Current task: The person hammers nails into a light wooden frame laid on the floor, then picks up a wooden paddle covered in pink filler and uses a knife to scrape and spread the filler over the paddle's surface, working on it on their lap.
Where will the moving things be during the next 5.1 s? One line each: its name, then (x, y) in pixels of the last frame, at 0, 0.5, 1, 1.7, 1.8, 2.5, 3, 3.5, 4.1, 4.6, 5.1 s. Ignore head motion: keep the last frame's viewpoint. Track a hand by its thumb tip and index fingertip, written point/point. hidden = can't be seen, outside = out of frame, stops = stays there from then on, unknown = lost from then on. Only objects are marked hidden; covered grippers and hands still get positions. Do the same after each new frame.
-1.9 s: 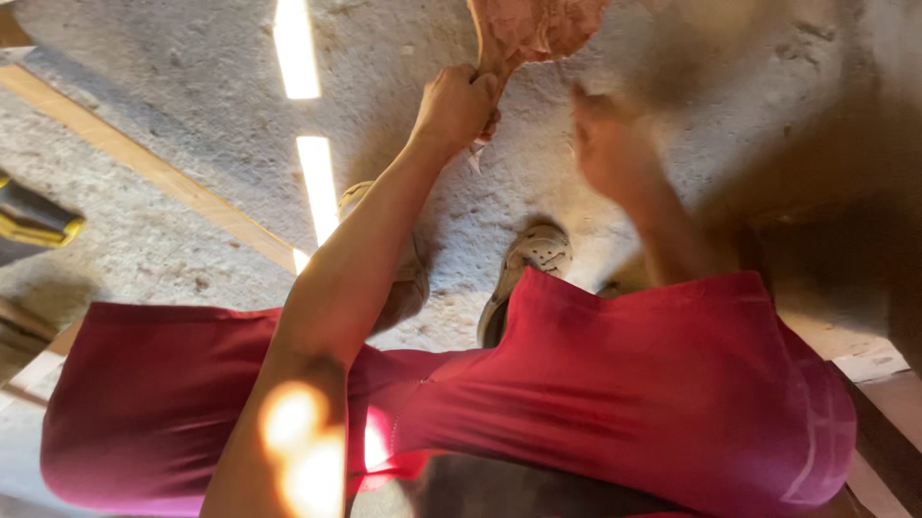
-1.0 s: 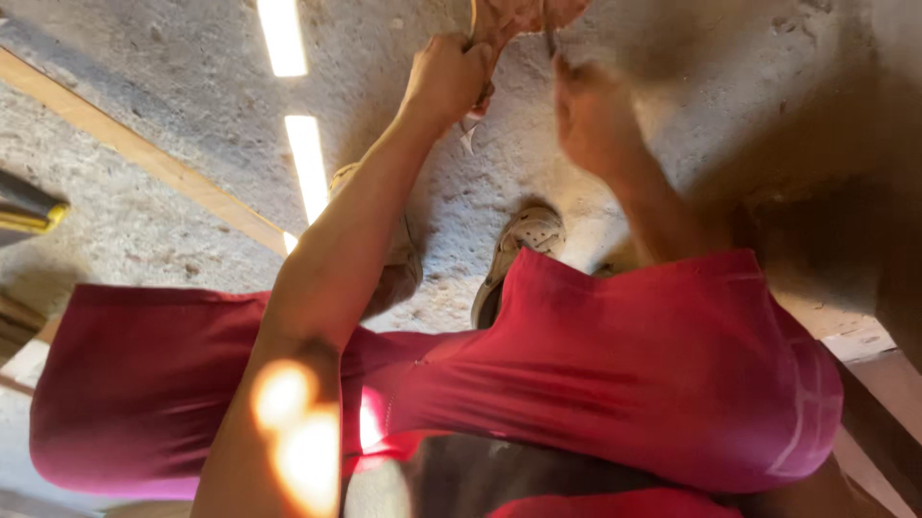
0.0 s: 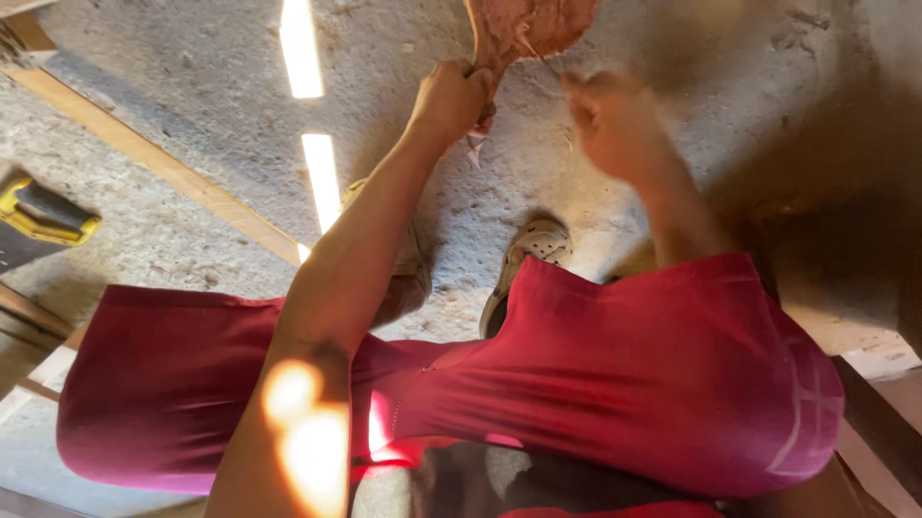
wooden paddle with pink filler: (524, 23) (524, 32) (527, 31) (526, 36) (526, 31) (521, 45) (524, 39) (525, 35) (522, 27) (530, 28) (532, 33)
dark-handled knife: (550, 68) (545, 73) (574, 39) (548, 76) (574, 70) (567, 87) (564, 89) (606, 34) (576, 70) (580, 69) (584, 68)
left hand: (487, 72)/(489, 91) (485, 72)/(487, 91) (489, 73)/(492, 94) (489, 74)/(492, 93) (488, 74)/(491, 93) (487, 76)/(492, 97) (495, 78)/(501, 98) (494, 81)/(500, 100) (494, 75)/(498, 97) (502, 77)/(508, 99) (510, 88)/(511, 99)
right hand: (568, 103)/(558, 79) (571, 106)/(563, 80) (585, 87)/(577, 58) (570, 107)/(561, 74) (575, 101)/(562, 75) (569, 106)/(563, 106) (578, 103)/(573, 95) (608, 35)/(608, 42) (584, 70)/(587, 80) (619, 47)/(613, 60) (582, 81)/(580, 91)

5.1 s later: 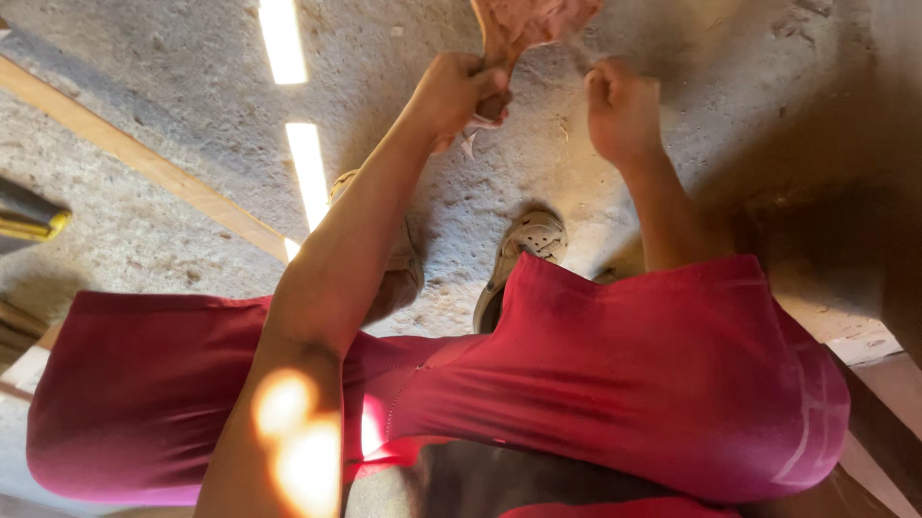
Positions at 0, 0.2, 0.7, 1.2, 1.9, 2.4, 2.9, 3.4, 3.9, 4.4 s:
wooden paddle with pink filler: (527, 19) (527, 11) (528, 22) (532, 22) (506, 26) (531, 24) (539, 20) (542, 35) (541, 27) (539, 22)
dark-handled knife: (581, 58) (550, 80) (579, 53) (657, 71) (558, 58) (584, 29) (605, 76) (606, 45) (603, 63) (607, 60)
left hand: (504, 77)/(504, 88) (505, 82)/(504, 87) (511, 81)/(507, 90) (510, 63)/(517, 77) (497, 9)/(512, 38) (527, 20)/(536, 49) (538, 22)/(546, 53) (535, 32)/(546, 59) (534, 32)/(542, 61) (535, 46)/(543, 72)
right hand: (579, 71)/(577, 81) (573, 81)/(571, 85) (597, 103)/(607, 50) (658, 77)/(657, 42) (570, 79)/(555, 77) (604, 48)/(591, 37) (613, 102)/(599, 116) (605, 61)/(602, 60) (602, 89)/(598, 98) (605, 85)/(595, 72)

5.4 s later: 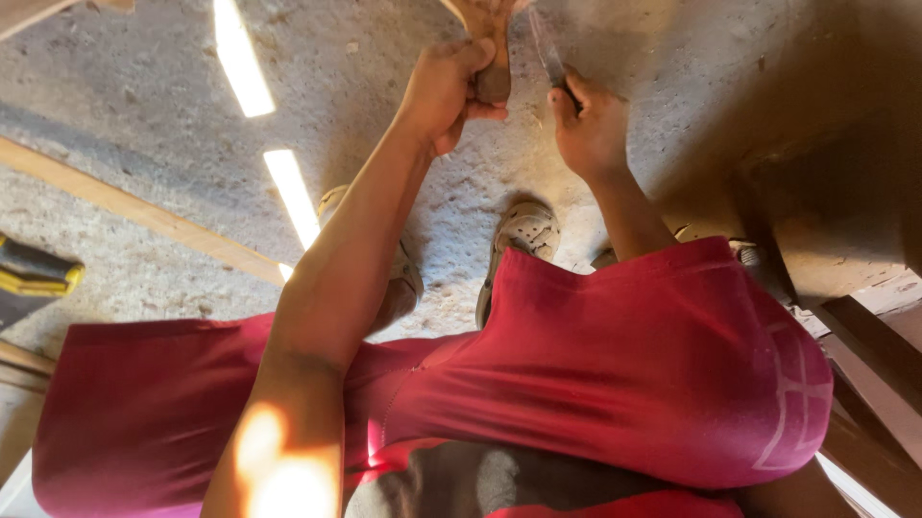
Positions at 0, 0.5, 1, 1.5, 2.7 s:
dark-handled knife: (552, 62) (576, 27) (555, 21) (571, 41) (535, 53)
left hand: (484, 39)/(499, 61) (476, 29)/(488, 58) (477, 38)/(486, 68) (467, 55)/(473, 73) (481, 82)/(474, 88)
right hand: (549, 92)/(552, 63) (568, 37)/outside (559, 65)/(561, 9) (593, 71)/(580, 43) (562, 62)/(548, 38)

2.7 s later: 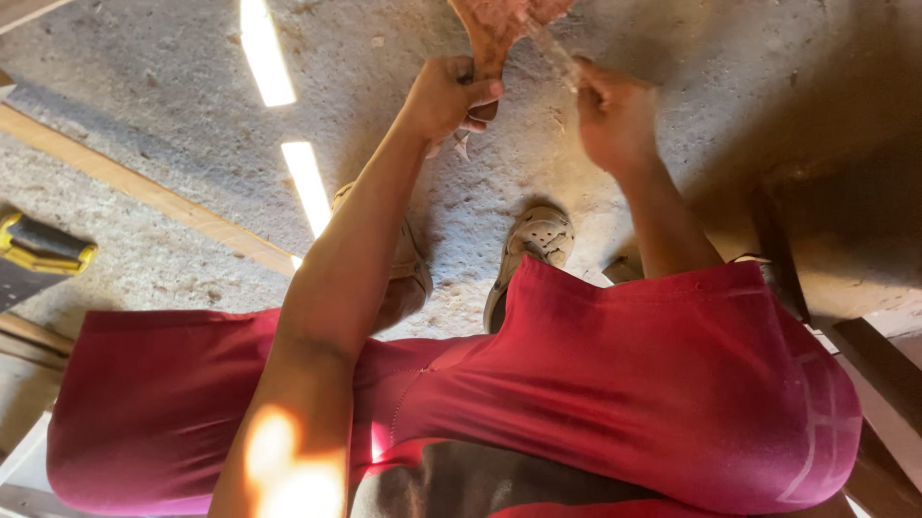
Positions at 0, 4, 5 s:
wooden paddle with pink filler: (501, 16) outside outside
dark-handled knife: (560, 60) hidden outside
left hand: (503, 86)/(495, 91) (502, 65)/(493, 70) (507, 32)/(500, 12)
right hand: (586, 71)/(574, 45) outside outside

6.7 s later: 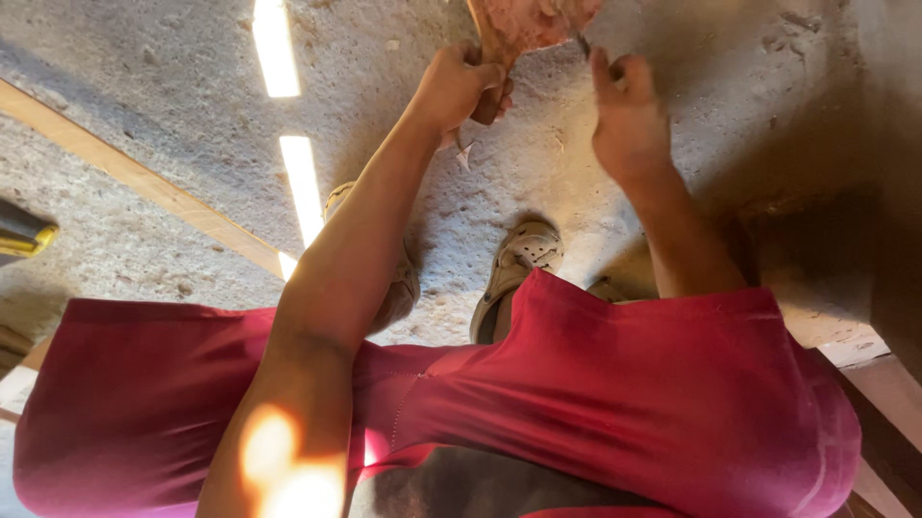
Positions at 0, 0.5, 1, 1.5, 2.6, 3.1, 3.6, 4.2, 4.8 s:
wooden paddle with pink filler: (527, 20) (526, 56) (378, 138) hidden outside outside outside outside outside
dark-handled knife: (582, 42) (709, 69) (639, 291) hidden outside outside outside outside outside
left hand: (516, 61)/(516, 57) outside/(562, 25) (408, 320)/(458, 333) unknown
right hand: (608, 95)/(599, 50) (718, 97)/(715, 91) (680, 427)/(676, 370) unknown

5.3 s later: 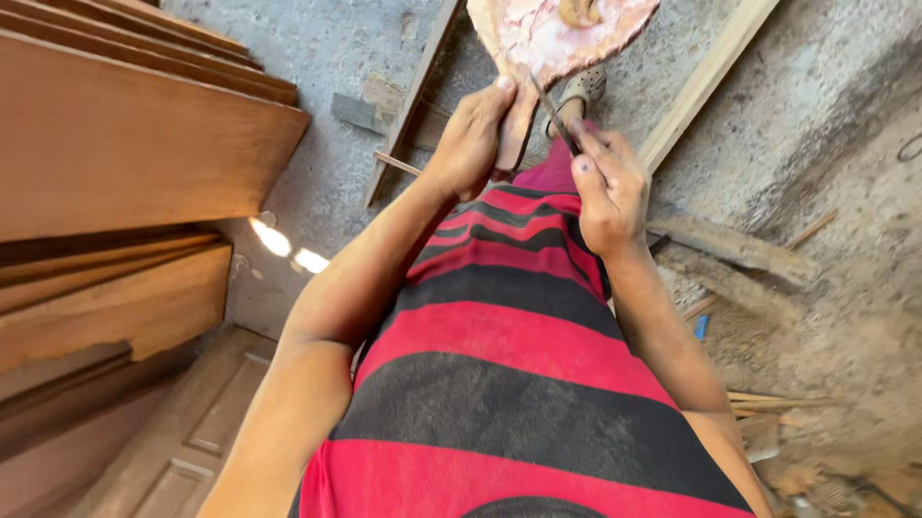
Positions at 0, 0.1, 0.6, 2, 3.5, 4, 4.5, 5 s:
wooden paddle with pink filler: (555, 24) outside outside outside outside outside outside outside
dark-handled knife: (558, 122) (568, 63) outside outside outside outside outside outside
left hand: (505, 78)/(529, 122) (524, 19)/(546, 68) outside outside outside outside outside outside
right hand: (575, 156)/(573, 123) (591, 99)/(589, 64) outside outside outside outside outside outside

